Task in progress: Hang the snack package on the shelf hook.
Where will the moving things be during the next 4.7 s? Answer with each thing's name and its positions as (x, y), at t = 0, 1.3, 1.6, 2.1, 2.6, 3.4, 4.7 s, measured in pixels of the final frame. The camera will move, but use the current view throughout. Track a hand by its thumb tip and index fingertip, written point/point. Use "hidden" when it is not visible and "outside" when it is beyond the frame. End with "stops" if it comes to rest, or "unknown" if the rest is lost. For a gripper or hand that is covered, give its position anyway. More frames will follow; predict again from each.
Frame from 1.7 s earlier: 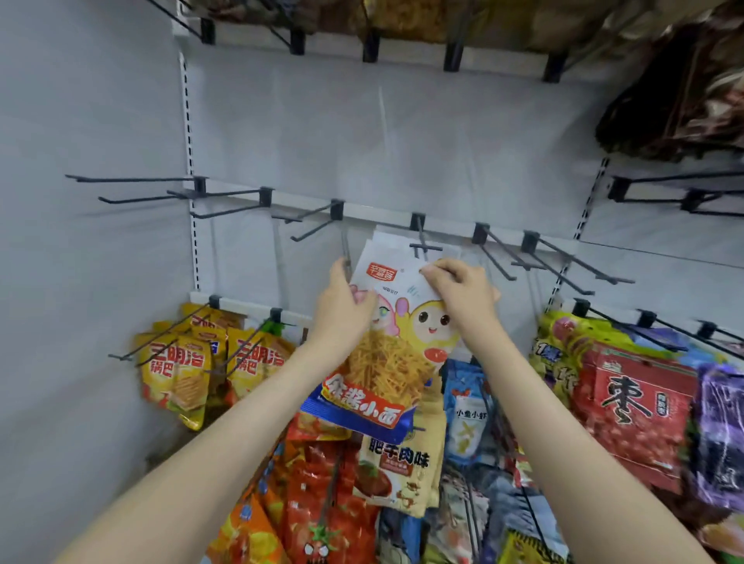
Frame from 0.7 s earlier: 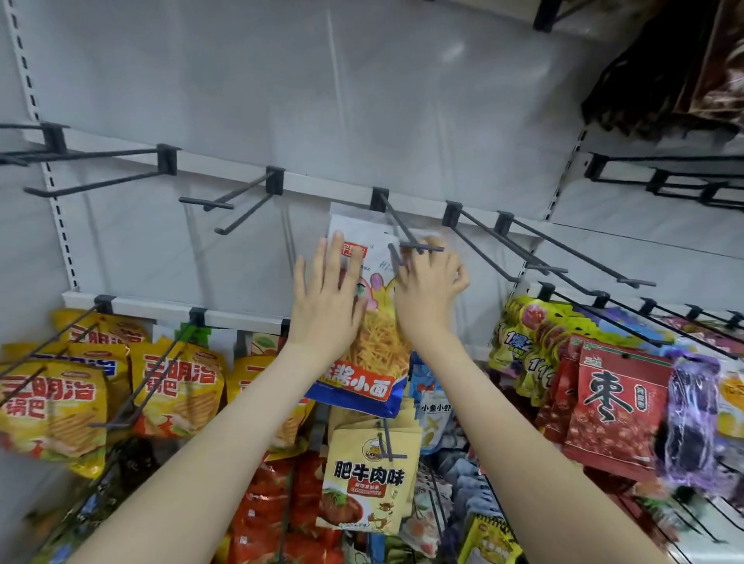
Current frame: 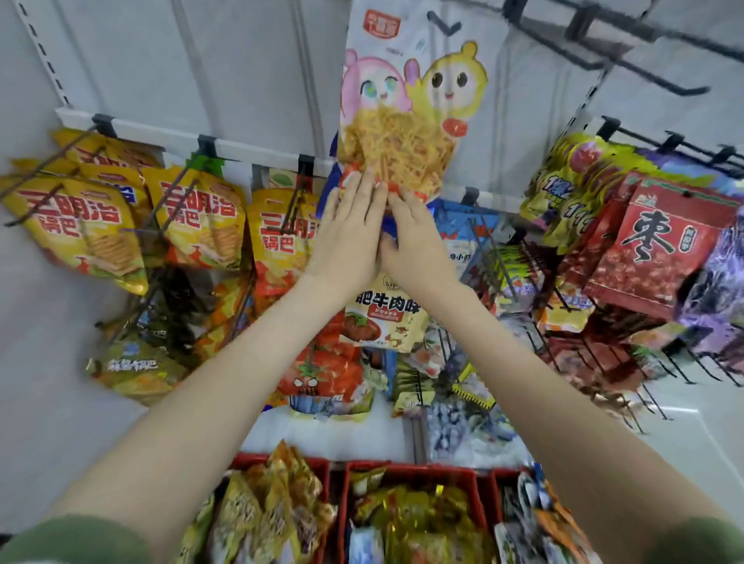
yellow sweet potato snack bag: hidden (468, 555) (475, 549) (468, 546) (499, 530) (429, 478) (208, 36)
yellow sweet potato snack bag: hidden (427, 553) (438, 550) outside (440, 531) (284, 521) outside
left hand: (373, 236)/(379, 181) outside/(391, 545) (416, 563)/(431, 530) (444, 551)/(441, 549) (437, 502)/(437, 483) (260, 442)/(243, 416) outside
right hand: (388, 232)/(390, 191) outside outside/(515, 559) (488, 556)/(487, 562) (499, 527)/(503, 534) (423, 462)/(422, 472) outside

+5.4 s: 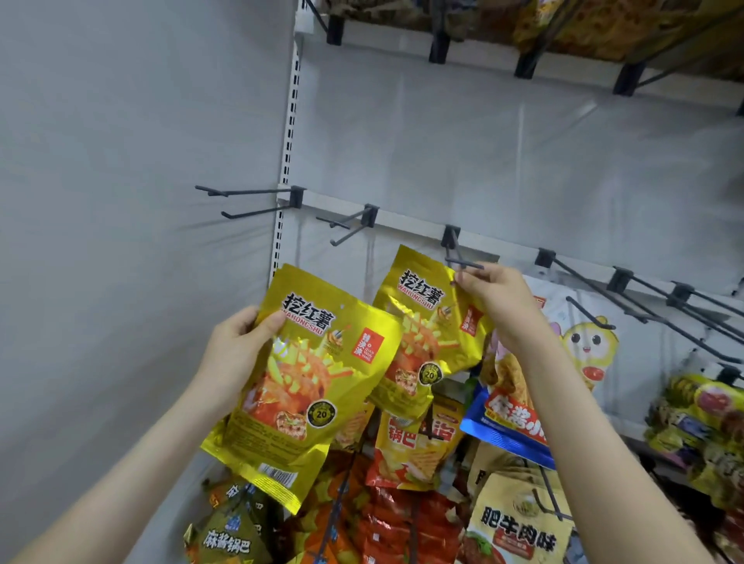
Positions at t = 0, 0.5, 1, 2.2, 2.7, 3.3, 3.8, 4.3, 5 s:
yellow sweet potato snack bag: (424, 331) (445, 382) (443, 379) (417, 350) (425, 336) (419, 327) (438, 300) (430, 307) (430, 307)
yellow sweet potato snack bag: (302, 384) (292, 386) (277, 395) (274, 409) (303, 384) (313, 382) (269, 360) (311, 336) (344, 421)
left hand: (283, 312)/(290, 316) (270, 315)/(281, 325) (250, 322)/(265, 328) (252, 330)/(265, 340) (282, 314)/(294, 322) (292, 307)/(303, 315) (229, 294)/(239, 319) (319, 386)/(321, 351) (307, 316)/(318, 330)
right hand: (454, 274)/(448, 278) (470, 314)/(457, 308) (488, 321)/(465, 306) (451, 272)/(453, 276) (445, 267)/(445, 274) (411, 295)/(455, 268) (389, 313)/(401, 295) (319, 323)/(314, 332) (408, 326)/(399, 341)

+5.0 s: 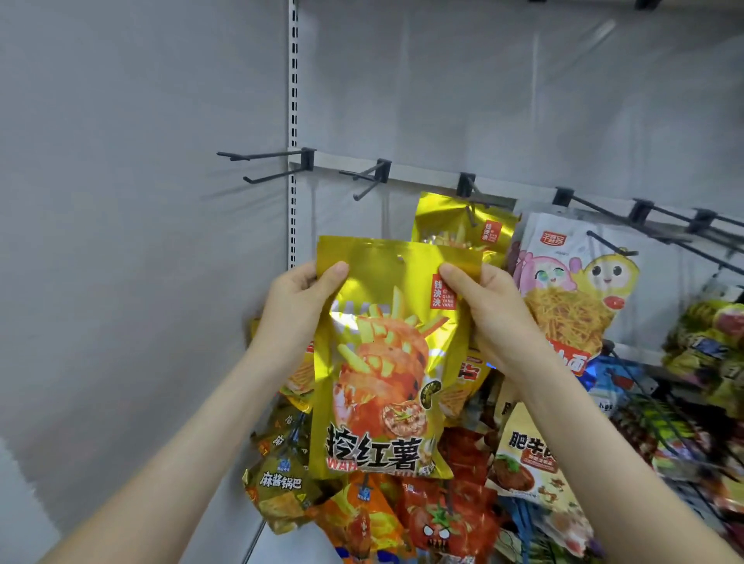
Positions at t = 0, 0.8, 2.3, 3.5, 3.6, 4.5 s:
yellow sweet potato snack bag: (387, 355) (432, 332) (450, 278) (453, 278) (459, 278) (453, 272)
left hand: (343, 265)/(354, 277) (405, 235)/(391, 271) (432, 203)/(422, 229) (438, 241)/(429, 197) (449, 265)/(452, 222) (429, 423)/(434, 397)
right hand: (438, 266)/(432, 280) (473, 259)/(468, 235) (481, 204)/(477, 210) (484, 217)/(495, 208) (480, 231)/(492, 216) (440, 430)/(435, 408)

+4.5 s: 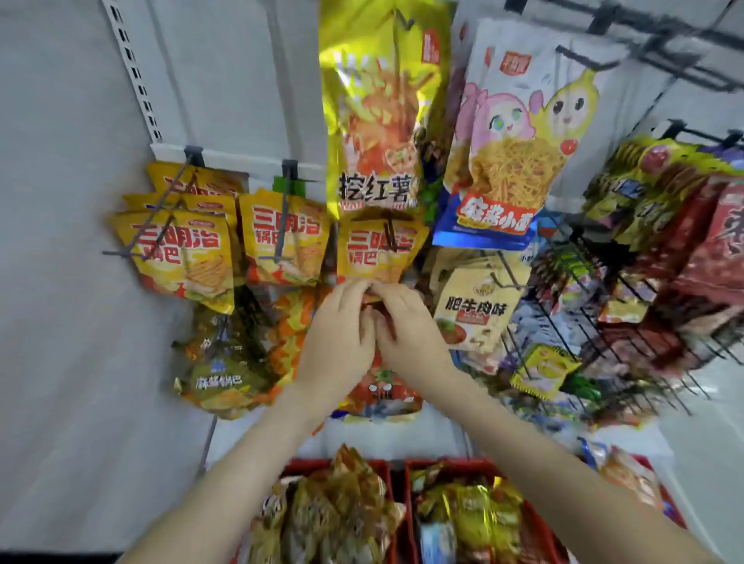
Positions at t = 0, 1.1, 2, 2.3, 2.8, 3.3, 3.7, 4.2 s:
yellow sweet potato snack bag: (468, 517) (468, 517) (476, 518) (489, 510) (473, 516) (478, 547) (479, 563) (479, 563)
yellow sweet potato snack bag: (506, 517) (506, 517) (508, 517) (519, 497) (500, 506) (504, 520) (499, 538) (499, 538)
bunch of orange MIFUYOU popcorn bags: (630, 479) (630, 479) (630, 479) (630, 479) (630, 479) (630, 479) (630, 479) (634, 494)
left hand: (366, 305)/(369, 275) (471, 548)/(465, 524) (465, 513)/(467, 506) (490, 506)/(487, 502) (493, 535)/(483, 534) (508, 540)/(486, 517) (570, 525)/(549, 492) (635, 518)/(622, 504)
right hand: (378, 309)/(371, 286) (527, 536)/(520, 522) (524, 508)/(516, 489) (540, 491)/(537, 491) (520, 536)/(505, 519) (518, 547)/(505, 514) (588, 523)/(577, 499) (655, 515)/(651, 495)

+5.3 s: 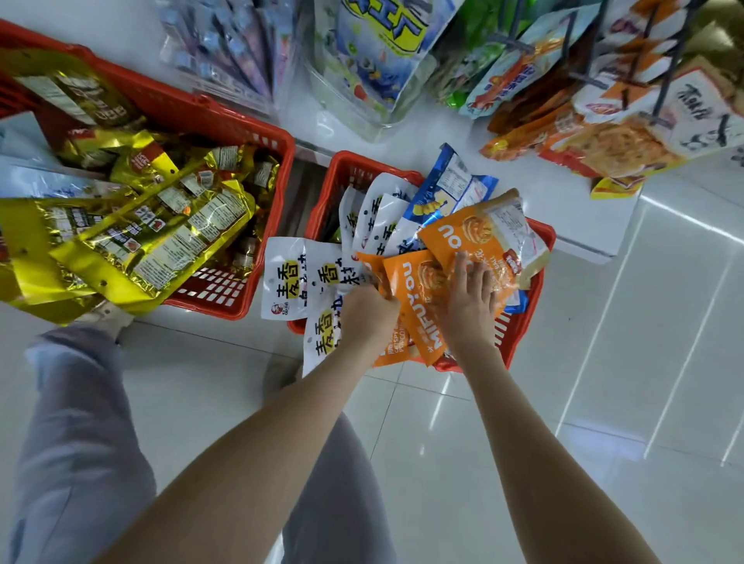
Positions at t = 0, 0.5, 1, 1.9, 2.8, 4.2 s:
bunch of orange MIFUYOU popcorn bags: (453, 273) (448, 281) (405, 291) hidden hidden hidden
left hand: (394, 293)/(390, 310) (395, 298)/(395, 313) (349, 264)/(326, 295) unknown
right hand: (438, 297)/(468, 253) (429, 324)/(436, 288) (473, 310)/(475, 282) unknown

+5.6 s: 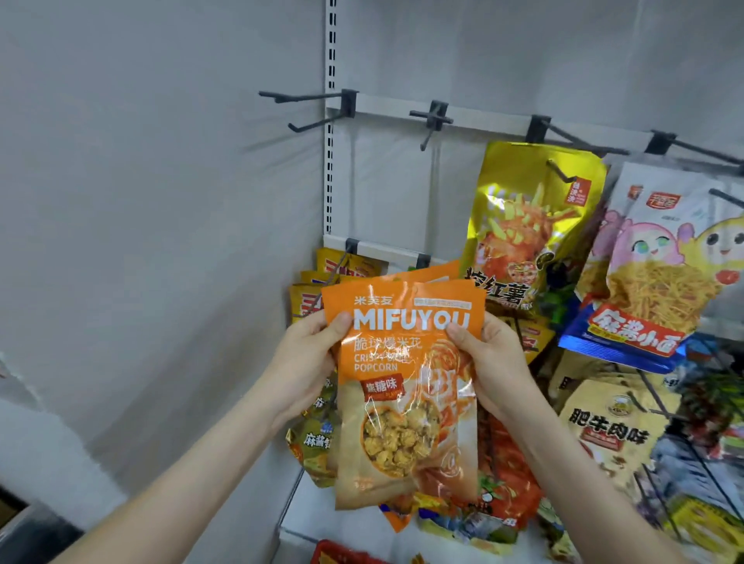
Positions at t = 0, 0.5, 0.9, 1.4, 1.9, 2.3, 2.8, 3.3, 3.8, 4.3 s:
bunch of orange MIFUYOU popcorn bags: (405, 390) (406, 389) (411, 397) (408, 393) (364, 301) (337, 292) (347, 295) (334, 349) (341, 351) (332, 348)
left hand: (351, 314)/(364, 312) (338, 308)/(358, 313) (357, 317)/(374, 326) (339, 309)/(358, 319) (229, 234)/(256, 244) (208, 220)/(236, 241) (260, 230)/(285, 248) (284, 255)/(304, 274) (282, 249)/(294, 281) (281, 253)/(287, 291)
right hand: (448, 325)/(439, 312) (444, 333)/(439, 312) (451, 343)/(454, 329) (465, 328)/(450, 321) (479, 220)/(469, 231) (474, 163)/(464, 172) (430, 199)/(431, 181) (400, 258)/(406, 231) (419, 250)/(417, 229) (417, 271)/(416, 268)

